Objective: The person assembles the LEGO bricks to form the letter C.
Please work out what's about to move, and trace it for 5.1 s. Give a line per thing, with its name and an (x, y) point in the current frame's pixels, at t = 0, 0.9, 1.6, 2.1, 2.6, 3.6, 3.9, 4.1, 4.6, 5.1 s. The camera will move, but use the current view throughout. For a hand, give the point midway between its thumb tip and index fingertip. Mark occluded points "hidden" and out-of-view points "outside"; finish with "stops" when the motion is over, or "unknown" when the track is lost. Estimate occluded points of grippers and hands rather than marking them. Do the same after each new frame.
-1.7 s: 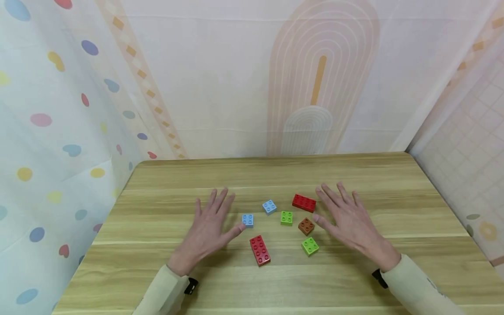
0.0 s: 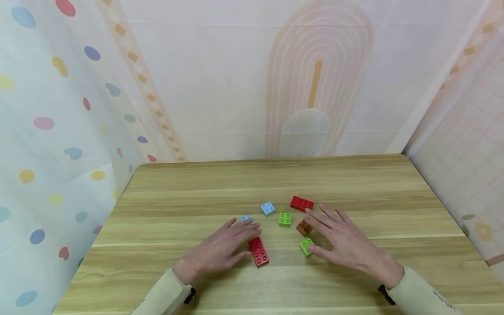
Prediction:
long red LEGO brick: (258, 252) (262, 257) (271, 252) (277, 252) stops
square green LEGO brick: (308, 247) (308, 247) (309, 248) (310, 249) (311, 249) (298, 249) (296, 250) stops
left hand: (245, 241) (249, 251) (257, 250) (262, 251) stops
right hand: (293, 231) (293, 246) (293, 249) (294, 249) (295, 248) (283, 248) (281, 249) stops

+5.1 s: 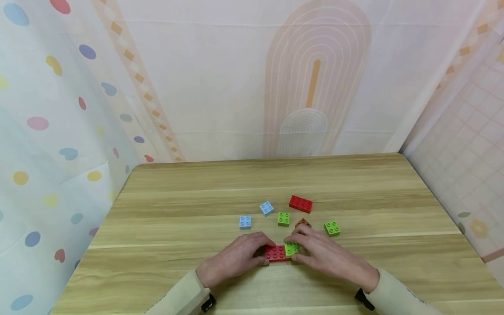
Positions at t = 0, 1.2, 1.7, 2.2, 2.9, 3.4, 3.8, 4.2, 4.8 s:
square light blue LEGO brick: (245, 222) (245, 222) (245, 222) (245, 222) (245, 222) (248, 225) (251, 226) (255, 230) (259, 235)
left hand: (261, 253) (261, 252) (248, 233) (241, 220) (236, 221) (238, 224) (241, 226) (244, 230) (248, 235)

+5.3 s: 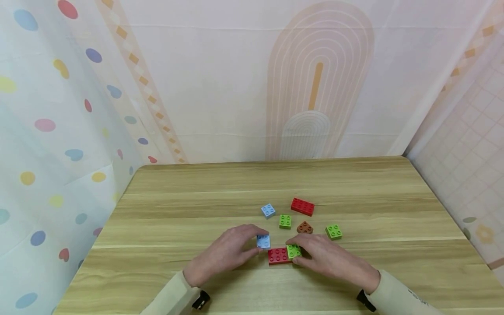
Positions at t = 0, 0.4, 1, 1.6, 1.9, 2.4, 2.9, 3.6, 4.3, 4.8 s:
square light blue LEGO brick: (263, 242) (267, 248) (268, 251) stops
left hand: (253, 241) (256, 248) (259, 251) stops
right hand: (277, 251) (278, 251) (278, 251) (278, 251) (278, 251) (280, 250) (293, 238) (312, 229) (318, 231) (320, 229)

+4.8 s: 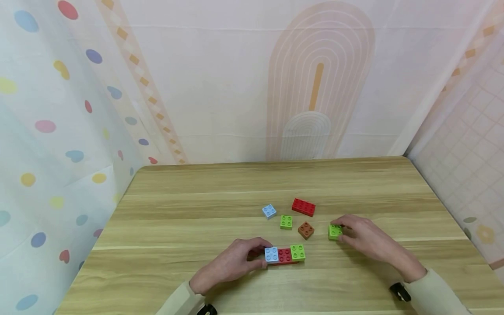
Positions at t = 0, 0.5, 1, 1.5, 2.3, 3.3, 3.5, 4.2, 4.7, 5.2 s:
square green LEGO brick: (335, 232) (332, 229) (326, 229) (315, 233) (293, 239) (276, 247) (276, 247) (273, 250) stops
right hand: (321, 229) (318, 227) (312, 227) (302, 231) (281, 238) (265, 246) (264, 247) (262, 251) stops

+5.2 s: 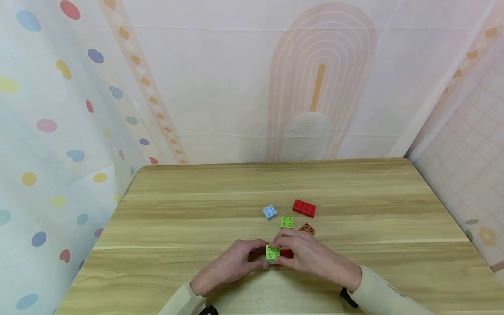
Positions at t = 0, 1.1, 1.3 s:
right hand: (261, 254) (276, 232) (283, 228)

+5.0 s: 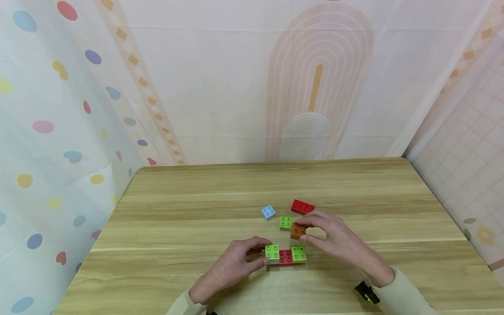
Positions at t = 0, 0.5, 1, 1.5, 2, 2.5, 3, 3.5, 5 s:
square green LEGO brick: (272, 252) (272, 253) (272, 253) (272, 253) (272, 254) (271, 255) (272, 258) stops
square brown LEGO brick: (298, 231) (292, 234) (286, 237) (281, 239) (276, 241) (274, 245) (273, 248) stops
right hand: (286, 229) (280, 231) (274, 235) (270, 239) (264, 241) (261, 245) (259, 249) stops

